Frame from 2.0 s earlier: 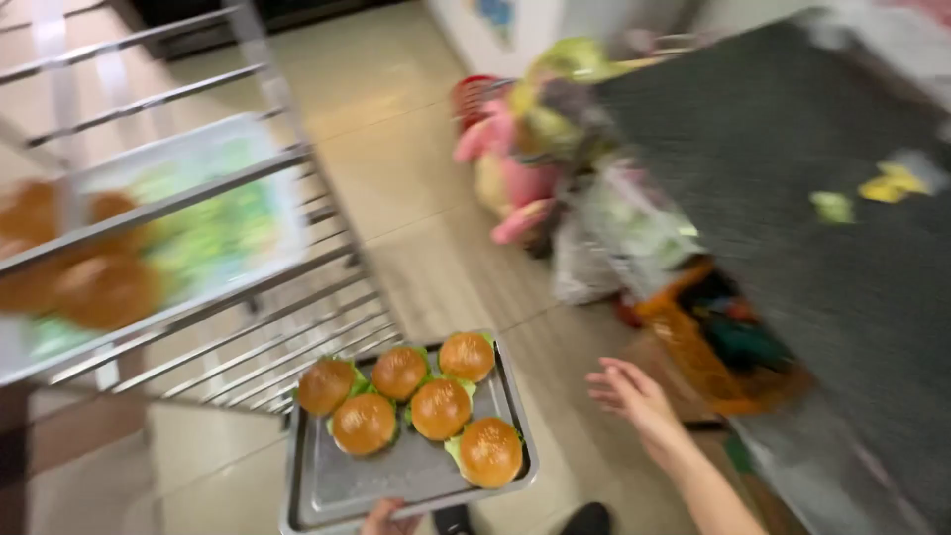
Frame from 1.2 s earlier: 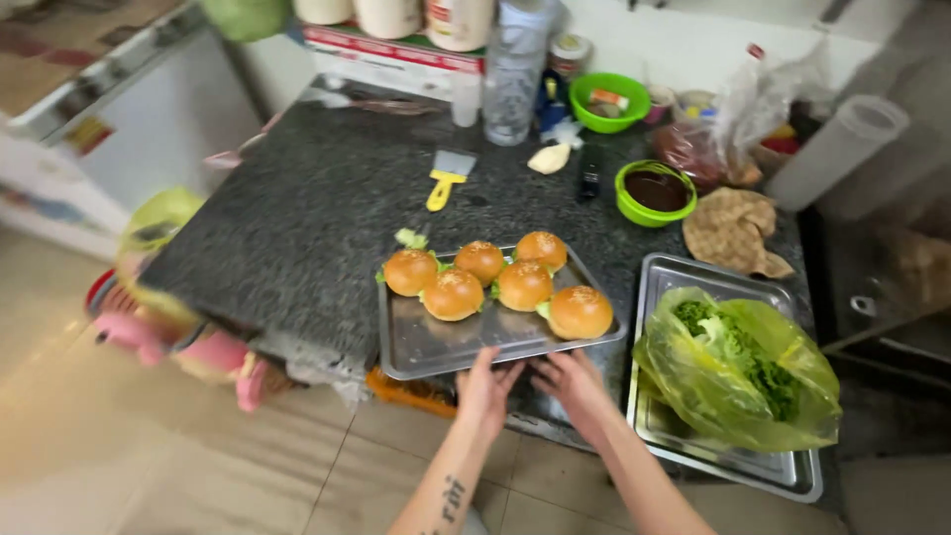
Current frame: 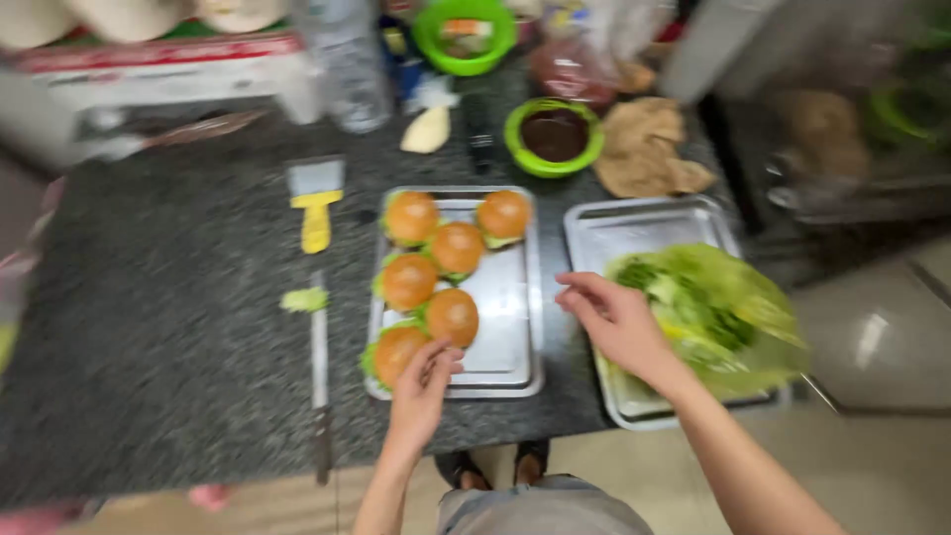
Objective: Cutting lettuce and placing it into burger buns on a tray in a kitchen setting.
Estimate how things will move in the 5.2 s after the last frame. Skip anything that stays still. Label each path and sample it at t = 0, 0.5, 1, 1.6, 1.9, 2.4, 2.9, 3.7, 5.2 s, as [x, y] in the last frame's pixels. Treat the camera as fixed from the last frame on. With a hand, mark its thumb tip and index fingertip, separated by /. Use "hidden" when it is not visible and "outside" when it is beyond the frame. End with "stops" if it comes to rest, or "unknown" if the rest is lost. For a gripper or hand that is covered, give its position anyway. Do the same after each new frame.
yellow plastic bag of lettuce: [701, 320] [708, 319] [674, 251] [240, 178] [206, 212] [221, 192] stops
long knife with dark handle: [319, 374] [319, 374] [319, 374] [319, 374] [319, 374] [319, 374] [319, 374] [319, 374] [252, 427]
large lettuce leaf: hidden hidden hidden hidden hidden hidden [106, 211] [192, 270] [250, 361]
left hand: [446, 360]/[452, 341] [687, 369]/[703, 309] [606, 352]/[613, 329] [146, 372]/[119, 354] [118, 316]/[108, 300] [125, 209]/[112, 186] [94, 220]/[91, 210] [144, 309]/[111, 280] [227, 481]/[220, 484]
right hand: [573, 300]/[560, 281] [796, 326]/[845, 276] [726, 134]/[725, 128] [140, 48]/[112, 33] [86, 139]/[75, 138] [155, 269]/[161, 245] [154, 239]/[182, 248] [201, 254]/[231, 248] [262, 369]/[255, 349]

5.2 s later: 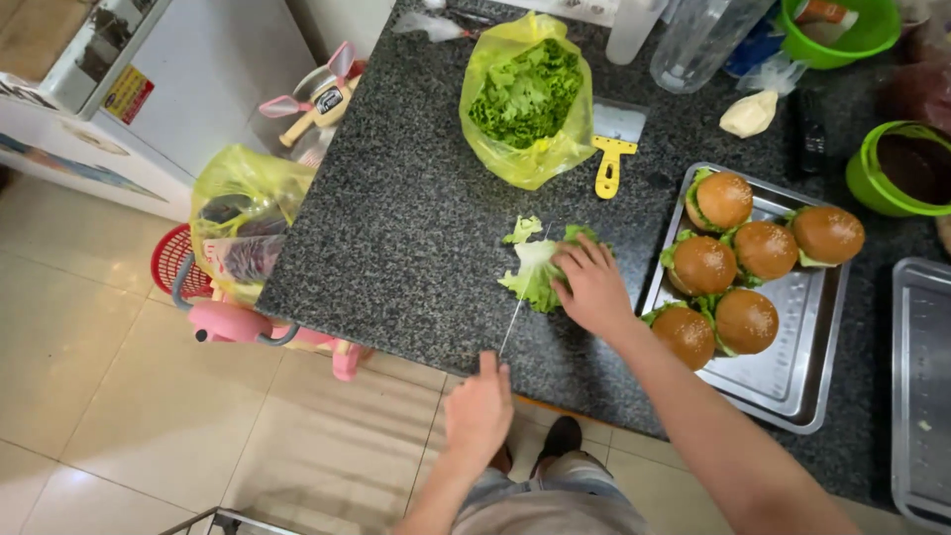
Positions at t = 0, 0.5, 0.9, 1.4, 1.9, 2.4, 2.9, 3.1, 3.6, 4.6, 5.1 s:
long knife with dark handle: [508, 330] [519, 325] [514, 329] [503, 351] [475, 322] [515, 346] [536, 347] [532, 357] [567, 375] [562, 372] [544, 385]
large lettuce leaf: [547, 272] [548, 277] [553, 277] [559, 277] [557, 291] [552, 299] [557, 299] [555, 302] [560, 307] [557, 304] [553, 303]
pale lettuce stem piece: hidden hidden hidden [505, 287] [489, 272] stops
left hand: [502, 371]/[490, 370] [506, 377]/[492, 382] [499, 380]/[487, 387] [487, 418]/[474, 420] [464, 382]/[449, 388] [507, 393]/[493, 394] [524, 407]/[508, 411] [520, 410]/[505, 412] [566, 431]/[554, 436] [553, 440]/[544, 439] [521, 470]/[502, 468]
right hand: [556, 284]/[556, 263] [538, 293]/[546, 269] [529, 301]/[537, 266] [527, 294]/[534, 269] [574, 267]/[571, 229] [569, 299]/[590, 291] [587, 331]/[577, 309] [585, 326]/[583, 321] [589, 333]/[587, 313] [587, 332]/[587, 309] [602, 313]/[596, 301]

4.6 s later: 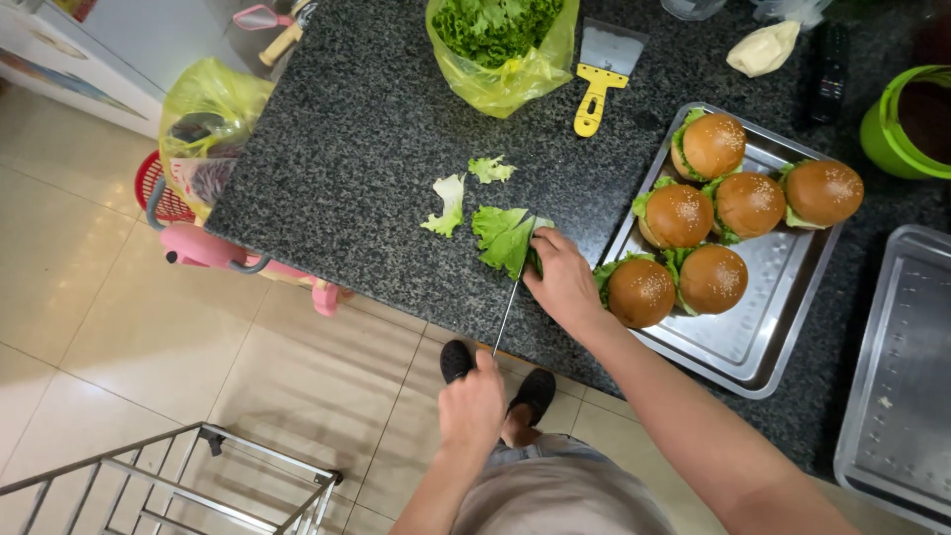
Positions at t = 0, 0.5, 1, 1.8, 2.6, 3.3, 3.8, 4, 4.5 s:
long knife with dark handle: [508, 309] [486, 320] [381, 244] [384, 199] stops
large lettuce leaf: [507, 239] [502, 238] [502, 238] [503, 235] [554, 216] [495, 199] [461, 182] [446, 182] [397, 210]
cut lettuce leaf piece: hidden [541, 249] [523, 242] [557, 214] stops
left hand: [489, 373]/[480, 372] [452, 399]/[434, 396] [385, 286]/[366, 276] [494, 248]/[484, 234] [543, 214]/[529, 185] [508, 205]/[477, 181] [482, 201]/[440, 168] [467, 199]/[423, 169] [419, 216]/[371, 193]
right hand: [531, 268]/[533, 244] [547, 249]/[544, 237] [532, 253]/[549, 202] [519, 231]/[531, 223] [569, 237]/[572, 229] [528, 231]/[529, 227] [501, 221]/[494, 224] [486, 225]/[485, 229] [470, 173]/[476, 174]

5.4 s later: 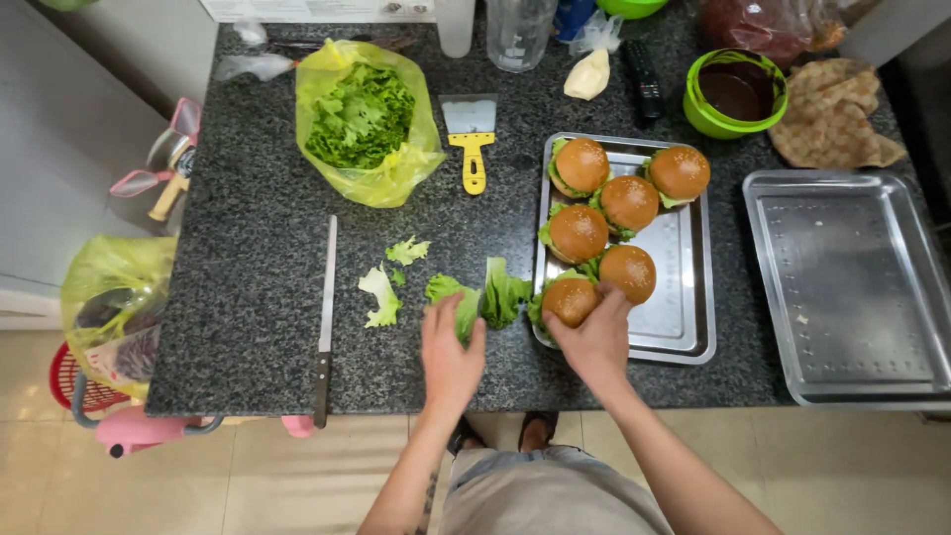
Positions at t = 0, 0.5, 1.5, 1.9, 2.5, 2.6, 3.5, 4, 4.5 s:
sesame burger bun: [571, 302] [551, 269] [557, 249] [529, 231] [501, 264] [504, 262] [552, 245] [552, 241] [533, 247]
large lettuce leaf: [455, 302] [438, 308] [438, 308] [438, 308] [438, 308] [438, 308] [445, 296] [465, 279] [479, 247]
small wilted lettuce piece: [542, 302] [527, 281] [536, 275] [503, 260] [405, 268] [375, 287] stops
left hand: [479, 322]/[461, 291] [511, 253]/[500, 238] [515, 248]/[524, 236] [520, 284]/[511, 264] [398, 276]/[400, 276] [361, 287]/[362, 287] [458, 301]/[422, 291] [462, 290]/[446, 284] [479, 253]/[443, 229]
right hand: [546, 313]/[598, 293] [536, 290]/[564, 232] [577, 246]/[554, 221] [538, 215]/[527, 218] [513, 254]/[510, 231] [514, 254]/[512, 228] [561, 247]/[560, 216] [558, 241]/[559, 210] [553, 244]/[527, 239]

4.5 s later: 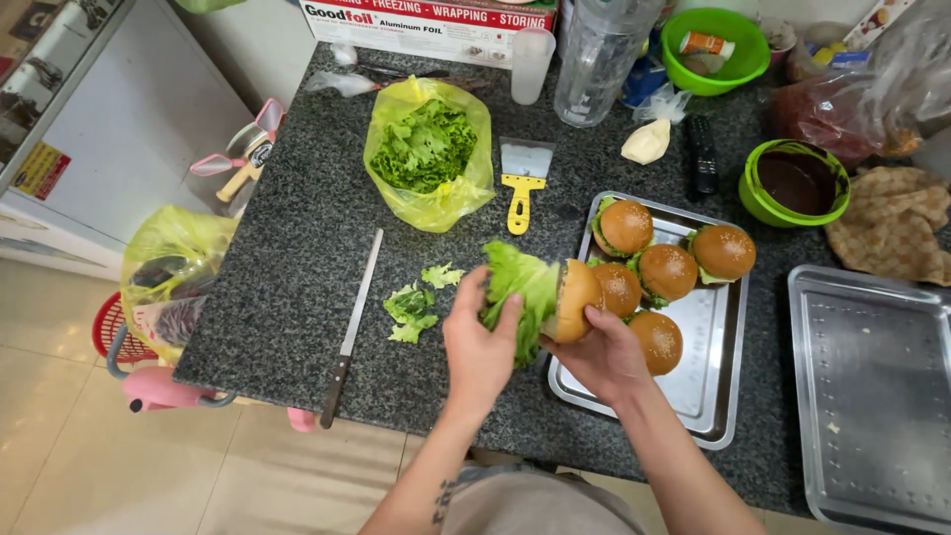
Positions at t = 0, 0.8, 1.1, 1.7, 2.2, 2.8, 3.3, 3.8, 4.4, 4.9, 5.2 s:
sesame burger bun: [571, 302] [584, 312] [583, 319] [562, 332] [578, 352] [595, 362] [611, 371] [596, 370] stops
sesame burger bun: [654, 342] [654, 342] [654, 342] [654, 342] [654, 342] [657, 334] [689, 334] [683, 332] [673, 330] stops
large lettuce leaf: [520, 294] [540, 301] [542, 312] [531, 326] [548, 334] [575, 341] [589, 347] [567, 365] stops
cut lettuce leaf piece: [523, 338] [523, 338] [523, 338] [523, 338] [523, 338] [523, 338] [523, 338] [523, 338] [515, 313] [515, 297] [518, 296]
left hand: [518, 299]/[488, 268] [553, 325]/[540, 285] [550, 343]/[554, 299] [516, 319]/[528, 298] [578, 346]/[534, 301] [615, 358]/[566, 307] [626, 363]/[582, 324] [535, 329]/[519, 310] [497, 318]/[495, 305] [522, 294]/[515, 286] [516, 302]/[504, 290]
right hand: [591, 303]/[566, 292] [596, 321]/[593, 277] [591, 321]/[600, 278] [572, 340]/[577, 292] [582, 363]/[621, 308] [624, 346]/[674, 300] [653, 340]/[701, 295] [637, 293]/[669, 265] [553, 284]/[574, 247] [525, 296]/[535, 285] [522, 295]/[531, 286]

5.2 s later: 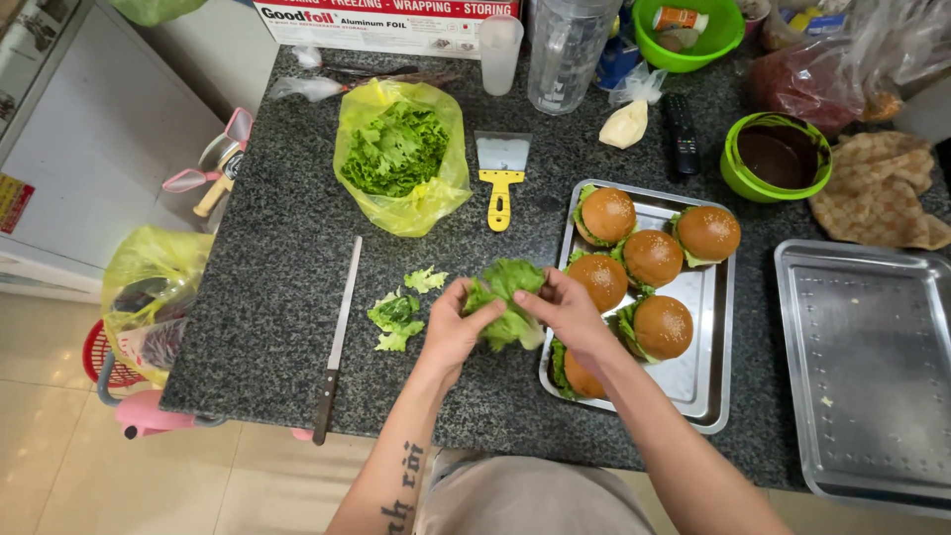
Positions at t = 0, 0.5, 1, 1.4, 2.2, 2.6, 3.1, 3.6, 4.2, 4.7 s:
sesame burger bun: [596, 281] [596, 281] [590, 273] [570, 275] [577, 280] [574, 293] [576, 276] [557, 297] [597, 280] [614, 284]
cut lettuce leaf piece: [508, 302] [497, 318] [488, 319] [488, 319] [488, 319] [488, 319] [488, 319] [488, 319] [488, 319] [506, 311]
small lettuce piece: hidden [559, 278] [563, 275] [537, 277] [537, 287] [532, 321] [540, 301] [408, 305] [398, 301] [398, 301]
left hand: [507, 305]/[494, 294] [500, 312]/[480, 278] [453, 311]/[432, 280] [503, 282]/[491, 258] [508, 267]/[522, 252] [526, 278]/[532, 270] [530, 327]/[532, 310] [399, 287]/[402, 282] [482, 312]/[464, 300] [503, 302]/[488, 289]
right hand: [512, 297]/[521, 286] [585, 274]/[606, 270] [569, 295]/[616, 256] [552, 306]/[593, 248] [572, 317]/[582, 238] [579, 333]/[577, 252] [585, 299]/[584, 243] [565, 320]/[570, 258] [606, 301]/[625, 250] [627, 303]/[644, 253]

